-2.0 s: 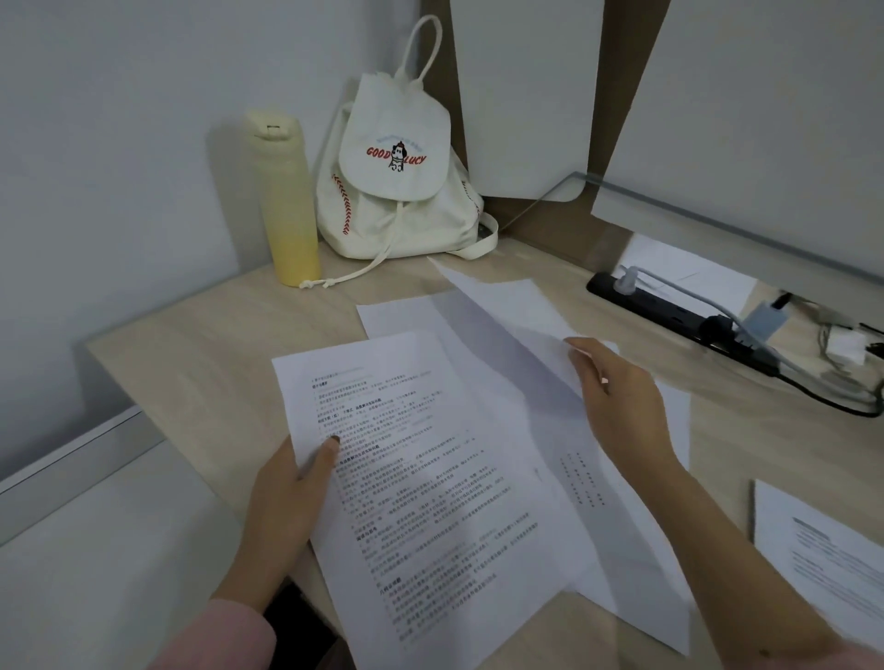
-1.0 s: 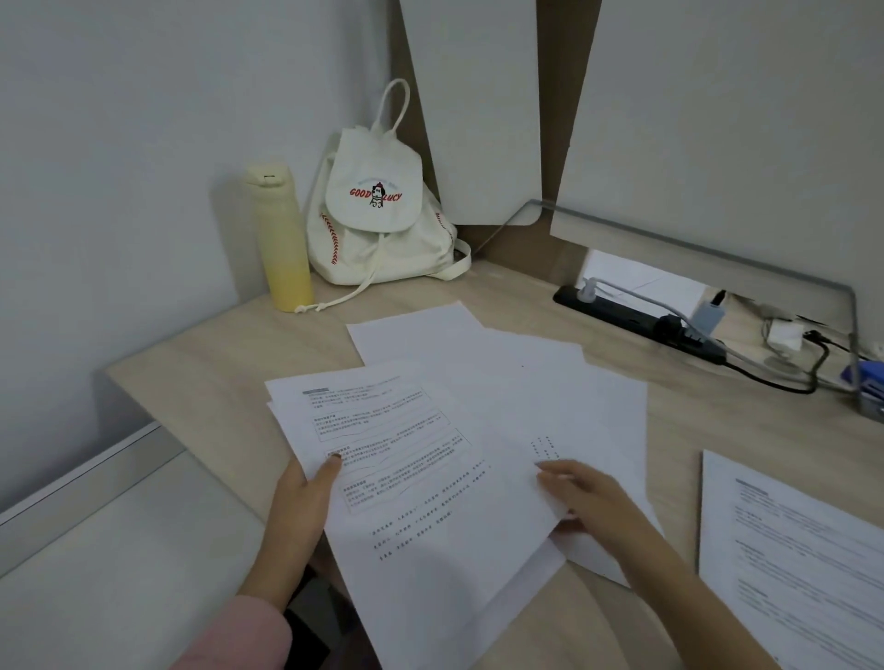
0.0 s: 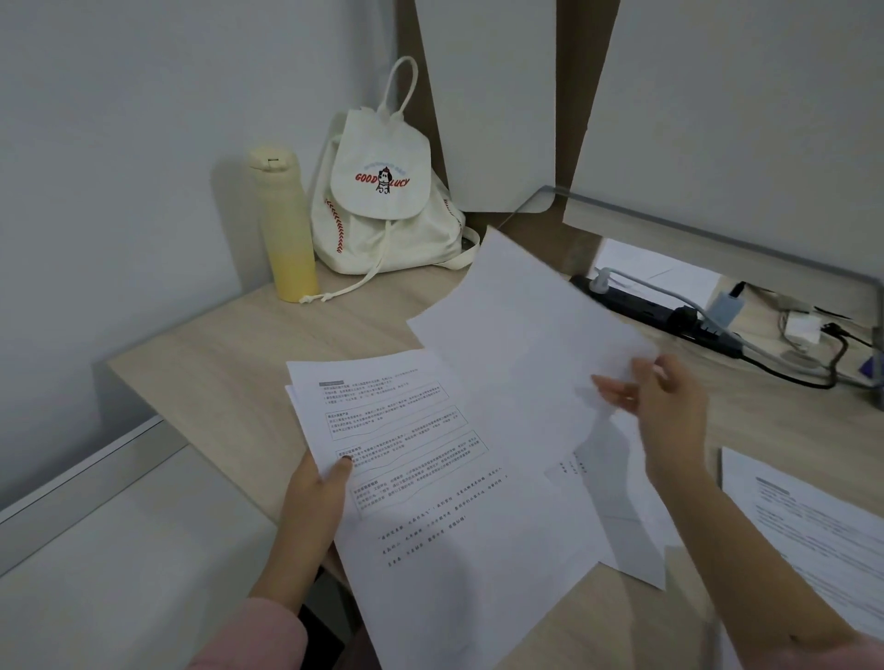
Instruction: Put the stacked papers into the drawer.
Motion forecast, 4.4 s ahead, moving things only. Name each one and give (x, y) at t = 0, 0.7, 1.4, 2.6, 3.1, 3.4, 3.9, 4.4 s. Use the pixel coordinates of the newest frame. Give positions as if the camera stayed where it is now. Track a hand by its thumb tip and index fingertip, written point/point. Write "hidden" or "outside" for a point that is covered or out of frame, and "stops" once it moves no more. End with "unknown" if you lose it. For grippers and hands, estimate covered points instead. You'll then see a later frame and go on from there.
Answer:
sheet with boxed text: (435, 497) (433, 568) (425, 560) hidden hidden hidden hidden hidden
sheet with dense text: (539, 352) (437, 438) (448, 424) (403, 500) (411, 487) (423, 503) (389, 534) hidden
sheet with boxed text: hidden hidden hidden (528, 449) (525, 416) (565, 339) (527, 451) (458, 550)
left hand: (349, 453)/(349, 424) (348, 452)/(348, 429) (364, 466)/(363, 432) (308, 427)/(311, 411) (318, 419)/(321, 404) (335, 431)/(345, 415) (337, 435)/(371, 437) (369, 486)/(364, 448)
right hand: (637, 360)/(626, 362) (516, 530)/(506, 552) (483, 509)/(501, 464) (479, 402)/(485, 349) (512, 352)/(518, 354) (627, 278)/(616, 276) (619, 385)/(601, 392) (531, 487)/(534, 505)

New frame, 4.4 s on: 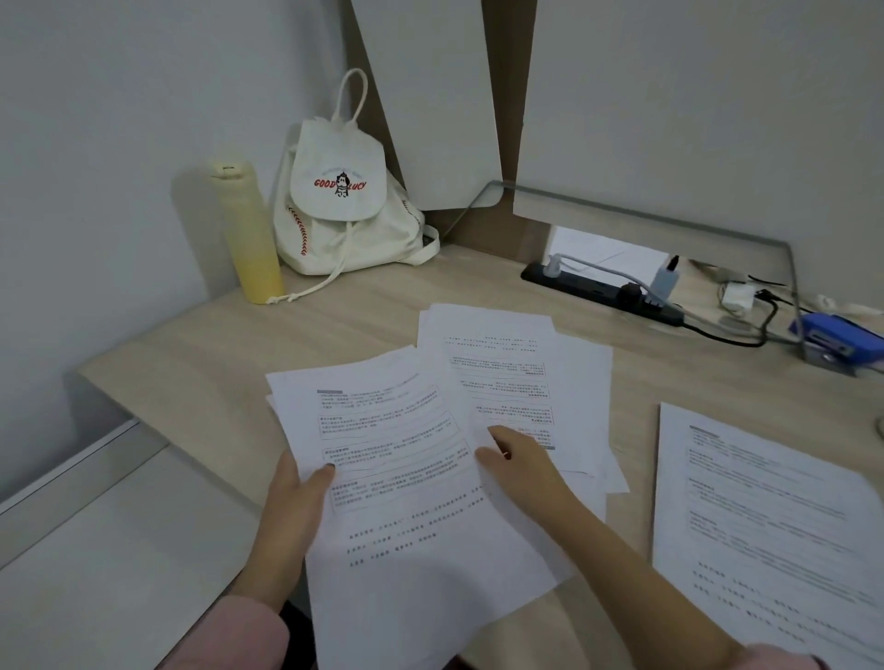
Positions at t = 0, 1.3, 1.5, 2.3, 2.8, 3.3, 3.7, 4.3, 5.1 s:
sheet with boxed text: (407, 497) (549, 384) (658, 461) (811, 581) (713, 502) stops
sheet with boxed text: (497, 380) (497, 380) (497, 380) (497, 380) (497, 380) (408, 395) (400, 382) (440, 443) (405, 463)
left hand: (333, 458)/(328, 426) (432, 388)/(425, 364) (530, 413)/(516, 366) (702, 531)/(687, 476) (546, 447)/(522, 398) (424, 454)/(393, 465) (406, 471)/(396, 450) (418, 335)/(418, 348) (323, 431)/(334, 427)
right hand: (483, 448)/(483, 460) (618, 419)/(604, 400) (720, 460)/(704, 450) (867, 609)/outside (753, 501)/(767, 463) (510, 449)/(511, 430) (486, 421)/(481, 399) (535, 313)/(526, 320) (465, 440)/(488, 373)

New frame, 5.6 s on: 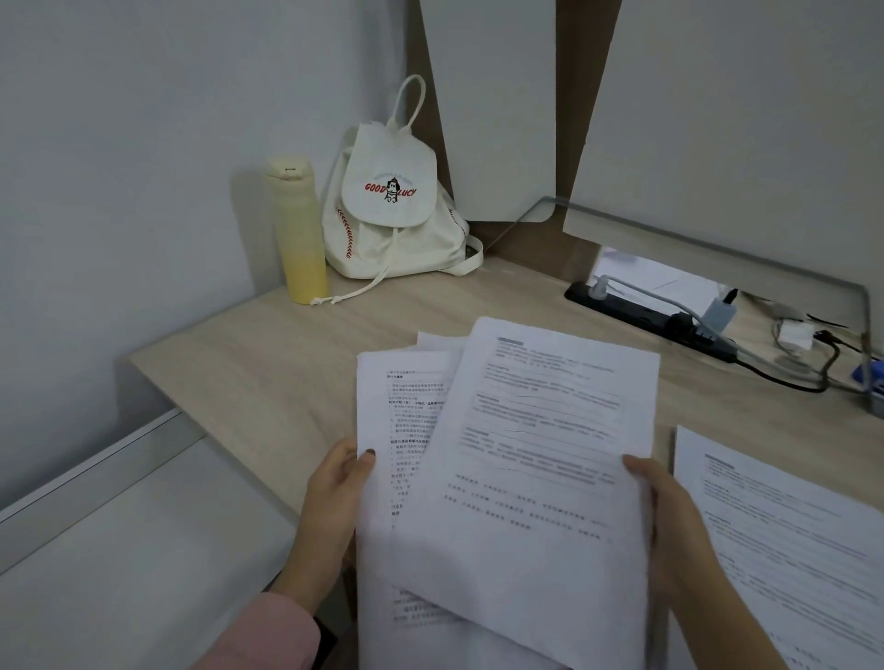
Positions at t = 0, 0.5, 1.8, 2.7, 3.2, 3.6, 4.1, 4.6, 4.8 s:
sheet with boxed text: (532, 483) (459, 494) (385, 501) (394, 535) (403, 513) (341, 511) hidden hidden hidden
sheet with dense text: hidden hidden (570, 369) (444, 438) (508, 416) (486, 481) (426, 512) (461, 470) (466, 484)
left hand: (377, 450)/(390, 445) (373, 448)/(387, 443) (304, 466)/(297, 437) (344, 447)/(360, 445) (318, 476)/(301, 425) (309, 474)/(303, 424) (338, 468)/(313, 418) (377, 420)/(365, 393) (404, 424)/(370, 388)
right hand: (615, 454)/(594, 448) (535, 457)/(514, 453) (666, 363)/(655, 364) (448, 516)/(443, 512) (602, 424)/(595, 436) (576, 441)/(578, 419) (479, 403)/(486, 385) (556, 454)/(558, 416) (547, 452)/(547, 433)

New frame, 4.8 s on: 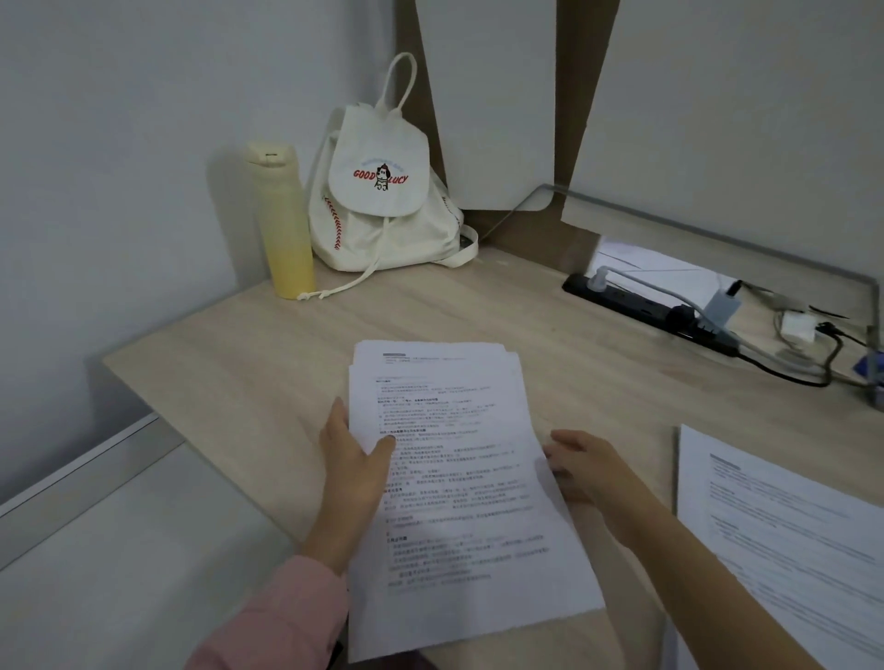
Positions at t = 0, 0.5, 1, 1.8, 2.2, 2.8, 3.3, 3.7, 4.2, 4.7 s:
stack of printed papers: (787, 553) (787, 553) (787, 553) (787, 553) (787, 553) (701, 591) (581, 514) (568, 390) (557, 373) (562, 378)
sheet with dense text: (463, 490) (467, 498) (508, 373) (593, 432) (796, 598) (778, 621) (624, 536) (615, 411) (601, 390) (622, 400)
left hand: (396, 429)/(360, 391) (384, 426)/(339, 390) (418, 372)/(404, 347) (498, 426)/(495, 404) (699, 537)/(690, 502) (703, 551)/(665, 497) (549, 473)/(517, 436) (512, 409)/(516, 362) (525, 344)/(513, 309) (592, 148)/(571, 146)
right hand: (547, 456)/(546, 434) (537, 451)/(517, 432) (606, 398)/(602, 361) (694, 477)/(671, 464) outside outside (694, 550)/(674, 514) (702, 450)/(679, 403) (664, 455)/(643, 418) (676, 442)/(657, 406)

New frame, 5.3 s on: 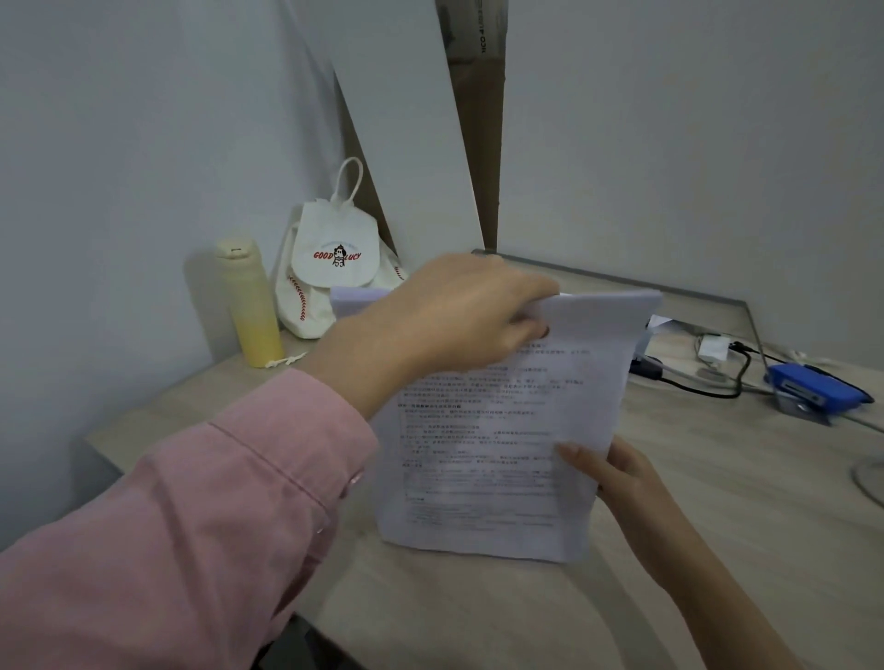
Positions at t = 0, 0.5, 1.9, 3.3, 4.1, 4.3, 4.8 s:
stack of printed papers: (490, 428) (504, 403) (496, 471) (497, 419) (134, 643) outside (143, 639)
sheet with dense text: (490, 428) (508, 400) (499, 469) (503, 417) (162, 631) outside (165, 632)
left hand: (558, 309)/(540, 308) (374, 356)/(378, 334) (353, 471)/(365, 468) (389, 468)/(390, 443) outside outside outside
right hand: (558, 449)/(544, 428) (625, 424)/(603, 396) (585, 508)/(575, 471) (554, 486)/(533, 460) (163, 624)/(141, 601) outside outside

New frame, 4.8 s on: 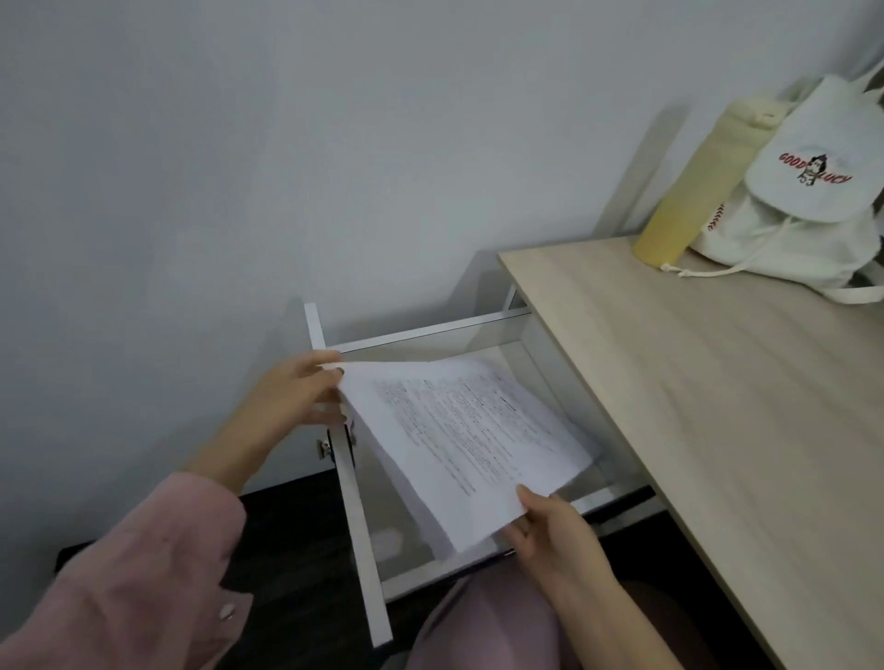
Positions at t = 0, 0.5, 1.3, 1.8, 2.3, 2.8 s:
white drawer: (477, 449) (477, 449) (477, 449) (477, 449) (477, 449) (499, 424)
stack of printed papers: (463, 435) (464, 425) (466, 433) (479, 424) stops
sheet with dense text: (463, 435) (464, 425) (466, 433) (479, 424) stops
left hand: (340, 375)/(347, 357) (353, 401)/(313, 346) (352, 400)/(312, 346) (352, 398)/(314, 347) (363, 398)/(325, 351) (467, 387)/(437, 353)
right hand: (506, 486)/(494, 470) (471, 471)/(467, 455) (494, 461)/(496, 455) (386, 511)/(378, 494) (411, 482)/(404, 438) (661, 412)/(667, 383)

